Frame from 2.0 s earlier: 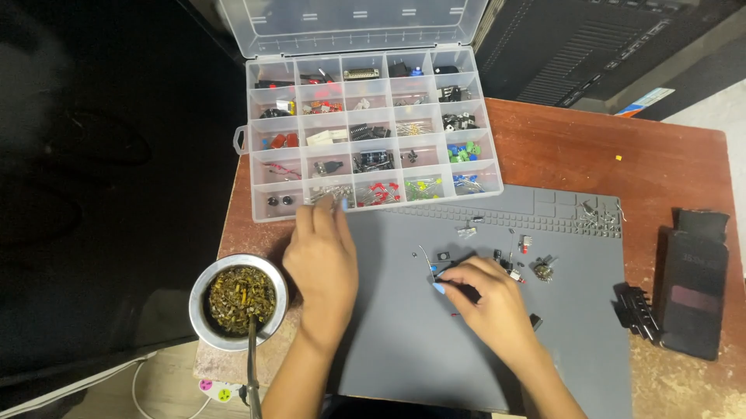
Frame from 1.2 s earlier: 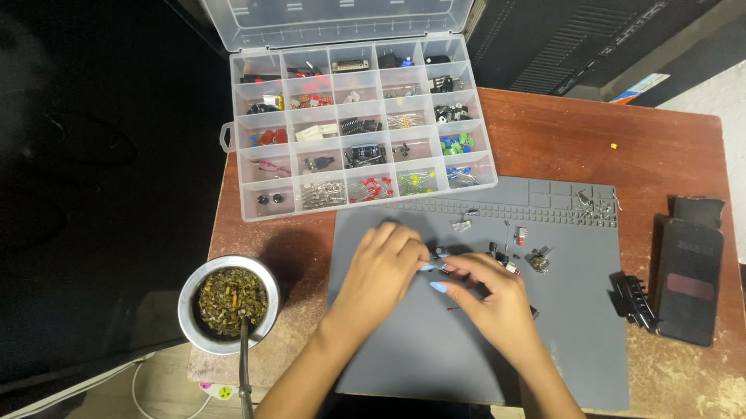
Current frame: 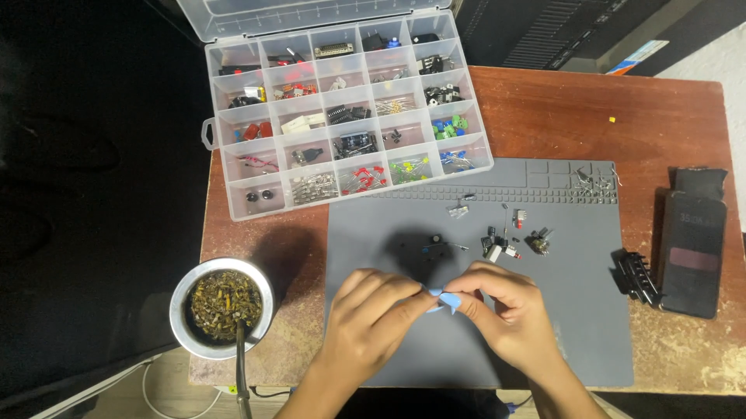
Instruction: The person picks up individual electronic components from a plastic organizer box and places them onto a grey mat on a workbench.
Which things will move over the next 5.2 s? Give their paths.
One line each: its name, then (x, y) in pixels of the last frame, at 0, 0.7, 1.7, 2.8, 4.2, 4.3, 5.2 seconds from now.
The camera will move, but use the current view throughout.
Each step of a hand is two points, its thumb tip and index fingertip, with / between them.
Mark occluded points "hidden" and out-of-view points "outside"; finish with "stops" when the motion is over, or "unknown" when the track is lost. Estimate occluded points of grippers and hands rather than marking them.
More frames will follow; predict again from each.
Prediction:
small diode with wire leads: (439, 299) (443, 295) (441, 296) (419, 89) hidden hidden hidden
black square component with white center: (436, 239) (436, 239) (436, 239) (436, 239) (420, 247) (420, 251) (430, 271)
left hand: (420, 304)/(432, 296) (445, 304)/(439, 283) (426, 293)/(430, 295) (381, 257)/(382, 257) (394, 268)/(395, 265) (394, 269)/(396, 267) (412, 282)/(413, 274)
right hand: (449, 294)/(443, 299) (459, 294)/(451, 292) (462, 294)/(452, 292) (426, 95)/(420, 90) (425, 246)/(429, 248) (430, 253)/(426, 241) (433, 275)/(421, 264)

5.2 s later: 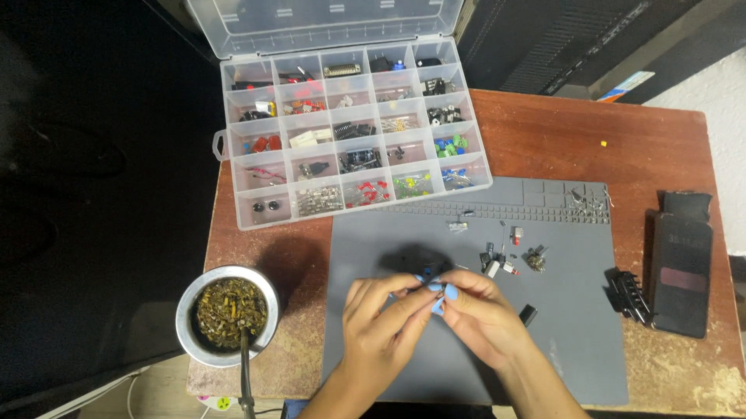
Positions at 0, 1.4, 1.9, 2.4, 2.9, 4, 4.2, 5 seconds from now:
black square component with white center: (441, 290) (433, 283) (398, 189) (301, 155) (247, 152) hidden hidden hidden
small capacitor with long leads: (476, 262) (476, 262) (476, 262) hidden hidden (444, 279) (458, 272) (477, 291)
left hand: (430, 299)/(433, 292) (430, 317)/(421, 315) (414, 328)/(417, 334) (402, 316)/(407, 340) (399, 322)/(407, 347) (431, 285)/(429, 280) (456, 280)/(450, 266) (471, 291)/(458, 293)
right hand: (447, 293)/(435, 282) (447, 288)/(447, 283) (417, 201)/(416, 189) (327, 161)/(321, 154) (269, 156)/(264, 156) (505, 301)/(493, 291) (503, 314)/(492, 307) (484, 304)/(479, 288)

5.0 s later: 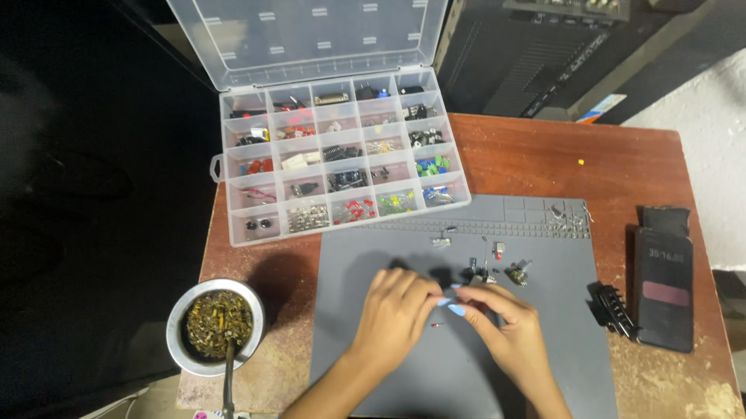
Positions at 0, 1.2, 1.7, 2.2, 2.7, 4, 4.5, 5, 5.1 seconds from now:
small capacitor with long leads: (450, 296) (380, 182) (361, 180) hidden hidden hidden hidden hidden hidden
small blue component: (405, 294) (405, 294) (405, 294) (405, 294) (419, 270) (386, 232) (457, 301) (353, 206) (310, 180)
left hand: (445, 296)/(434, 298) (394, 298)/(393, 297) (391, 297)/(392, 296) (383, 281)/(386, 280) (406, 273)/(417, 269) (382, 238)/(383, 232) (455, 296)/(460, 301) (422, 300)/(432, 294) (435, 313)/(435, 319)
right hand: (460, 309)/(456, 294) (386, 189)/(383, 191) (367, 185)/(363, 183) (474, 264)/(465, 261) (494, 309)/(484, 302) (488, 310)/(480, 306) (455, 307)/(459, 294) (369, 208)/(362, 202) (323, 183)/(320, 179)

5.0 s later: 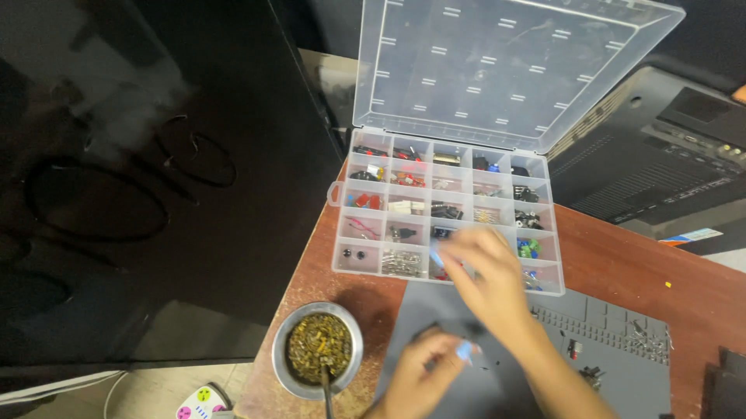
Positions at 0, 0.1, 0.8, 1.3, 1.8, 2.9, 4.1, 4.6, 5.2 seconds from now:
small blue component: (435, 250) (401, 217) hidden hidden hidden hidden hidden hidden hidden
red LED: (472, 386) (472, 386) (472, 386) (472, 386) (478, 407) outside outside stops
left hand: (466, 352)/(476, 349) (475, 368)/(472, 374) (474, 386)/(478, 386) (478, 385)/(479, 382) (484, 401)/(478, 404) outside/(524, 418) outside stops
right hand: (443, 255)/(439, 248) (406, 221)/(404, 217) (521, 267)/(516, 267) (577, 391)/(567, 384) outside/(538, 411) outside/(527, 418) outside outside outside

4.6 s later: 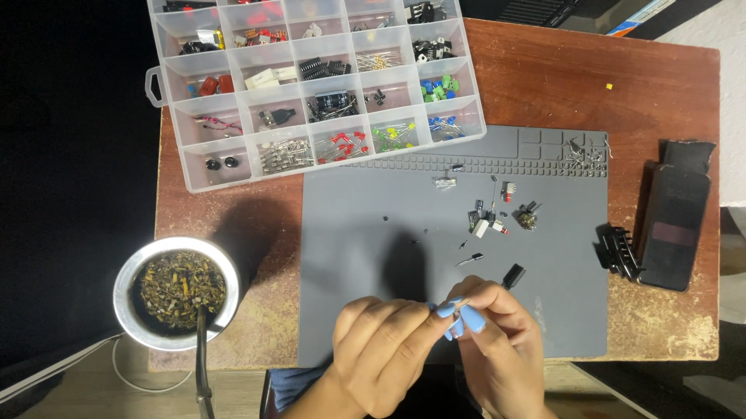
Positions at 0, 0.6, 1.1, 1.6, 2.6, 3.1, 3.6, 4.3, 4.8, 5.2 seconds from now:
red LED: (457, 311) (456, 308) (445, 312) (441, 318) hidden hidden hidden hidden hidden hidden
white rectangular connector: (480, 228) (480, 228) (480, 228) (480, 228) (480, 228) (480, 228) (546, 281) (533, 329) (357, 144) (264, 108)
left hand: (438, 317)/(444, 309) (438, 318)/(444, 308) (413, 313)/(432, 309) (412, 325)/(426, 318) (415, 290)/(417, 284) (443, 291)/(446, 285) (439, 297)/(442, 289) (437, 304)/(440, 300) (449, 311)/(448, 304) (447, 308)/(448, 308)
right hand: (466, 310)/(457, 320) (468, 311)/(464, 327) (473, 320)/(449, 305) (462, 322)/(449, 315) (516, 240)/(510, 235) (492, 263)/(503, 235) (497, 258)/(493, 249) (499, 270)/(489, 265) (388, 129)/(384, 130) (300, 100)/(297, 97)

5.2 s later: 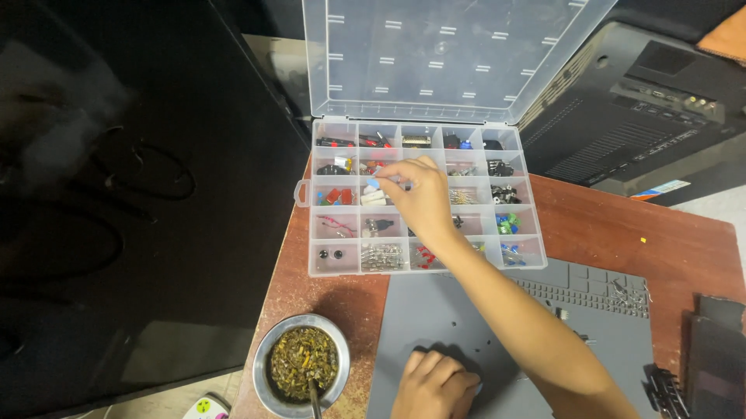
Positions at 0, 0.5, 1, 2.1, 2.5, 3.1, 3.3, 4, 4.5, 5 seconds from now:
translucent white connector: (504, 286) (504, 286) (511, 288) (489, 235) (438, 162) hidden hidden hidden hidden hidden
push switch with red cap: hidden hidden hidden hidden hidden hidden hidden (556, 329) (552, 336) (565, 348)
left hand: (475, 377)/(477, 377) (473, 378)/(475, 374) (473, 355)/(477, 348) (473, 364)/(473, 362) (470, 362)/(482, 372) (484, 364)/(486, 358) (485, 354)/(487, 350) (512, 321)/(526, 305) (519, 310)/(542, 292) (562, 358)/(558, 330)
right hand: (377, 181)/(377, 179) (509, 263)/(502, 286) (514, 301)/(516, 280) (488, 245)/(491, 239) (437, 169)/(445, 163) (582, 238)/(565, 248) (582, 299)/(577, 293) (549, 340)/(556, 325) (551, 341)/(555, 334) (567, 347)/(556, 348)

